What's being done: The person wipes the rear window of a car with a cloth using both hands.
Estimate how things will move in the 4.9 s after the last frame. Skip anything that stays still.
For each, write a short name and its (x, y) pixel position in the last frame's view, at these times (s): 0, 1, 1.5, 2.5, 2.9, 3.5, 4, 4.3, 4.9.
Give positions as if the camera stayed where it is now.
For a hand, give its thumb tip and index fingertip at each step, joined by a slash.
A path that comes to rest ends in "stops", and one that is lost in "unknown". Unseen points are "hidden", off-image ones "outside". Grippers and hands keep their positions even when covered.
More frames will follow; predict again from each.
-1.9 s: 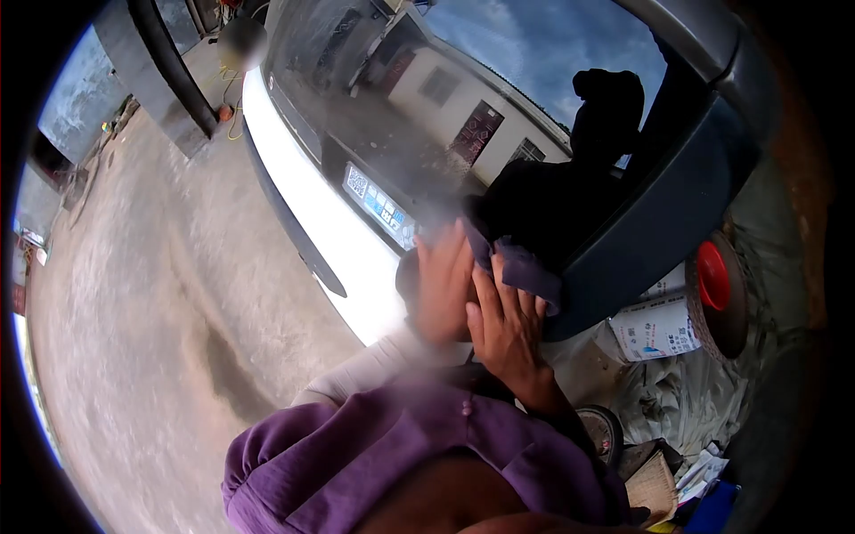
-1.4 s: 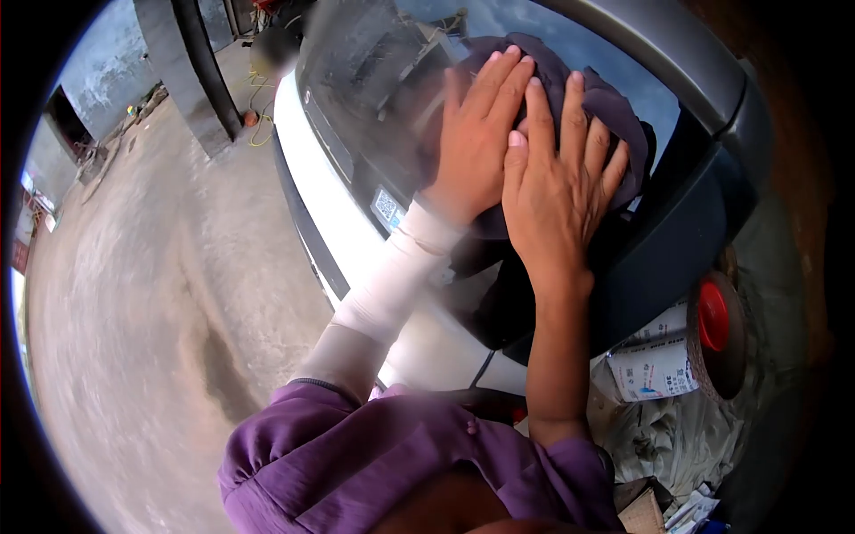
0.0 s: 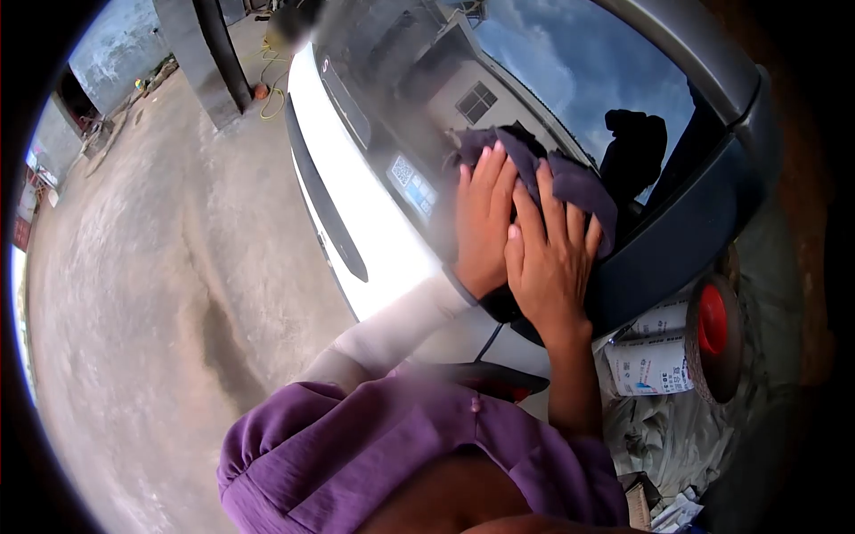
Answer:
dark purple cloth: (528, 200) (436, 184) (474, 153) (573, 202) (642, 106) (535, 43) (450, 159) (489, 157) (591, 155)
left hand: (527, 208)/(514, 160) (463, 181)/(430, 139) (484, 141)/(456, 99) (587, 218)/(591, 162) (664, 115)/(671, 61) (536, 37)/outside (461, 161)/(435, 118) (485, 167)/(454, 114) (563, 144)/(579, 85)
right hand: (515, 228)/(521, 185) (414, 188)/(412, 149) (450, 149)/(456, 113) (557, 239)/(577, 201) (655, 118)/(672, 83) (525, 34)/(527, 4) (432, 173)/(432, 144) (464, 173)/(465, 128) (576, 179)/(606, 126)

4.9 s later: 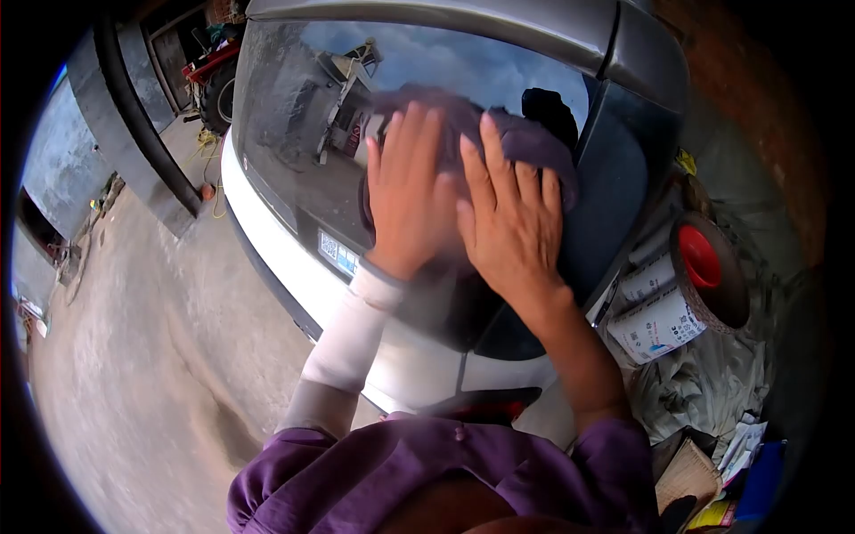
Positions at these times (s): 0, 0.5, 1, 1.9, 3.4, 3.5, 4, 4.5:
dark purple cloth: (468, 174) (454, 232) (468, 145) (476, 160) (499, 204) (511, 175) (455, 128) (366, 92)
left hand: (439, 175)/(431, 114) (442, 228)/(417, 184) (441, 165)/(417, 114) (456, 165)/(433, 108) (467, 206)/(452, 161) (492, 178)/(477, 124) (458, 134)/(452, 80) (373, 87)/(366, 51)
right hand: (465, 201)/(470, 141) (461, 269)/(446, 236) (464, 156)/(462, 108) (483, 150)/(500, 86) (475, 199)/(513, 132) (497, 157)/(535, 101) (476, 117)/(485, 73) (373, 85)/(369, 42)

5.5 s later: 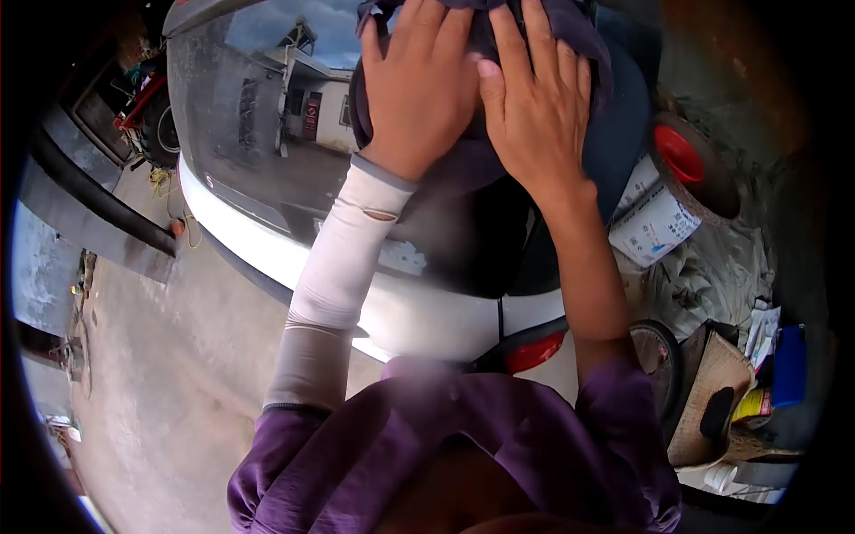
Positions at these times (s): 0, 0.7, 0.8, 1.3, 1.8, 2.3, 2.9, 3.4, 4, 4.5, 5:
dark purple cloth: (481, 73) (460, 265) (459, 274) (468, 193) (466, 214) (482, 98) (462, 174) (392, 112) (326, 207) (339, 119) (472, 68)
left hand: (469, 65)/(464, 5) (462, 273)/(461, 237) (465, 281)/(464, 247) (484, 201)/(474, 146) (465, 229)/(451, 180) (469, 97)/(450, 44) (464, 186)/(450, 147) (403, 113)/(395, 83) (339, 199)/(306, 172) (337, 117)/(306, 85) (473, 50)/outside
right hand: (485, 67)/(504, 12) (471, 282)/(475, 248) (474, 285)/(476, 252) (485, 211)/(495, 154) (464, 237)/(478, 184) (468, 95)/(494, 29) (460, 195)/(482, 135) (378, 130)/(405, 64) (317, 224)/(303, 178) (311, 143)/(314, 81) (467, 63)/(497, 11)

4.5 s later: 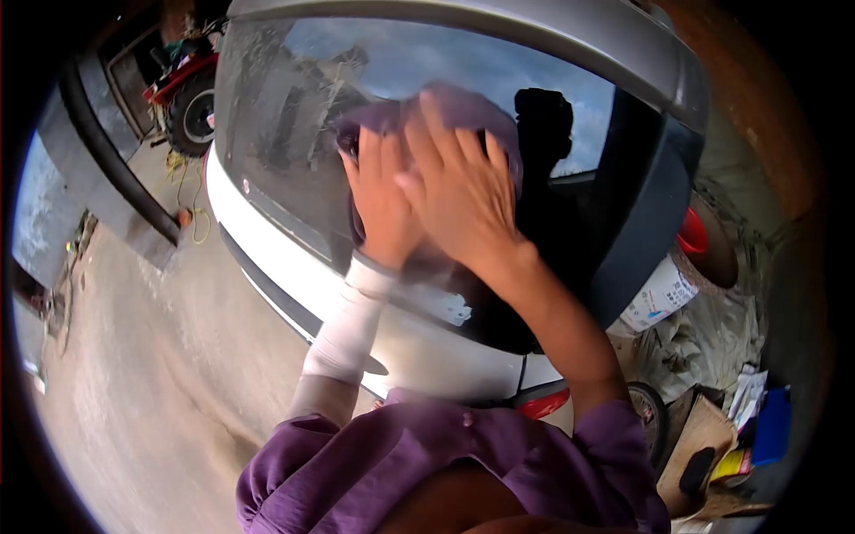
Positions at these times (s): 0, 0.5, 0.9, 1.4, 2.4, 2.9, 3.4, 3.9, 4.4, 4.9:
dark purple cloth: (430, 167) (570, 157) (534, 261) (521, 278) (419, 163) (430, 231) (548, 166) (512, 256) (551, 167) (486, 292)
left hand: (425, 163)/(400, 122) (576, 142)/(586, 89) (537, 265)/(532, 221) (522, 289)/(523, 253) (414, 145)/(385, 108) (428, 240)/(401, 200) (521, 162)/(520, 105) (491, 300)/(498, 262) (542, 147)/(548, 89) (476, 309)/(482, 273)
right hand: (398, 184)/(416, 123) (563, 149)/(600, 109) (530, 271)/(547, 232) (522, 297)/(539, 256) (395, 159)/(402, 107) (410, 261)/(395, 211) (541, 152)/(562, 101) (509, 262)/(513, 219) (564, 146)/(588, 95) (484, 317)/(499, 279)

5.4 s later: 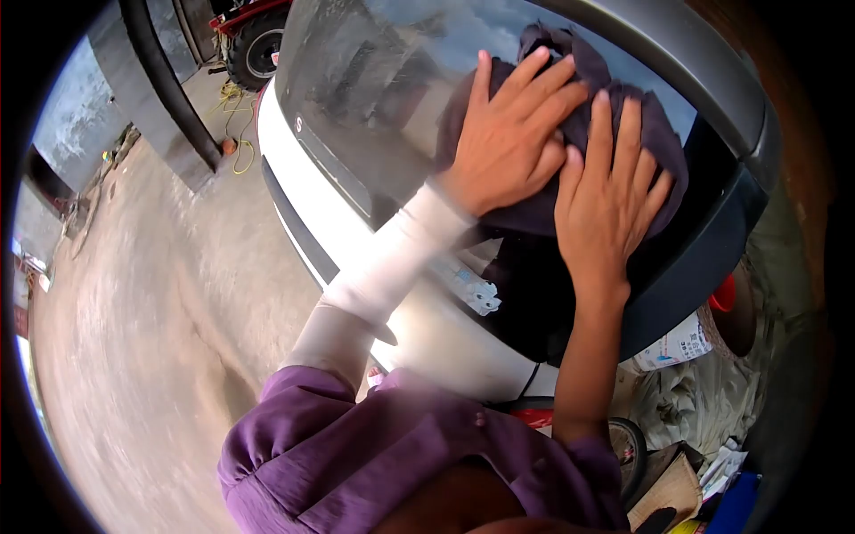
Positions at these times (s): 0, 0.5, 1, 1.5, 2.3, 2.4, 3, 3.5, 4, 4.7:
dark purple cloth: (561, 140) (450, 182) (441, 217) (634, 151) (528, 313) (532, 308) (620, 225) (630, 236) (602, 255) (611, 230)
left hand: (551, 131)/(580, 90) (441, 191)/(428, 148) (444, 228)/(416, 186) (627, 125)/(649, 82) (519, 325)/(536, 295) (522, 322)/(540, 291) (598, 222)/(627, 175) (597, 231)/(624, 186) (559, 253)/(580, 207) (580, 230)/(601, 180)
right hand: (572, 151)/(598, 97) (446, 188)/(438, 145) (437, 221)/(428, 183) (646, 149)/(680, 105) (526, 335)/(540, 309) (531, 331)/(547, 304) (613, 239)/(655, 196) (626, 243)/(677, 195) (600, 272)/(642, 224) (602, 243)/(651, 195)

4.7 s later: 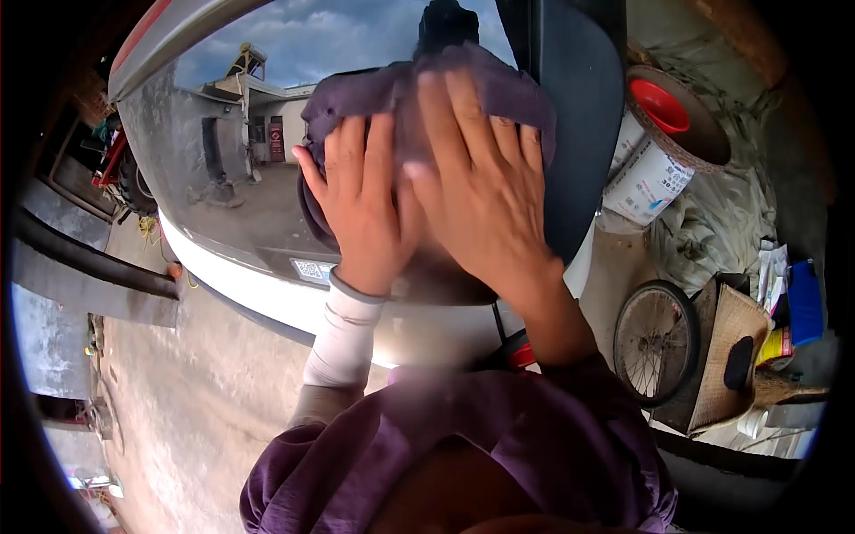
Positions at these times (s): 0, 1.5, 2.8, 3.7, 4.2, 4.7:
dark purple cloth: (425, 154) (396, 97) (299, 255) (424, 257) (372, 146) (274, 93)
left hand: (403, 174)/(379, 116) (410, 108)/(401, 40) (306, 255)/(267, 242) (448, 267)/(441, 237) (389, 156)/(371, 99) (267, 93)/(241, 54)
right hand: (425, 174)/(432, 87) (430, 92)/(470, 8) (291, 265)/(258, 250) (465, 272)/(455, 241) (415, 154)/(388, 104) (282, 86)/(242, 49)

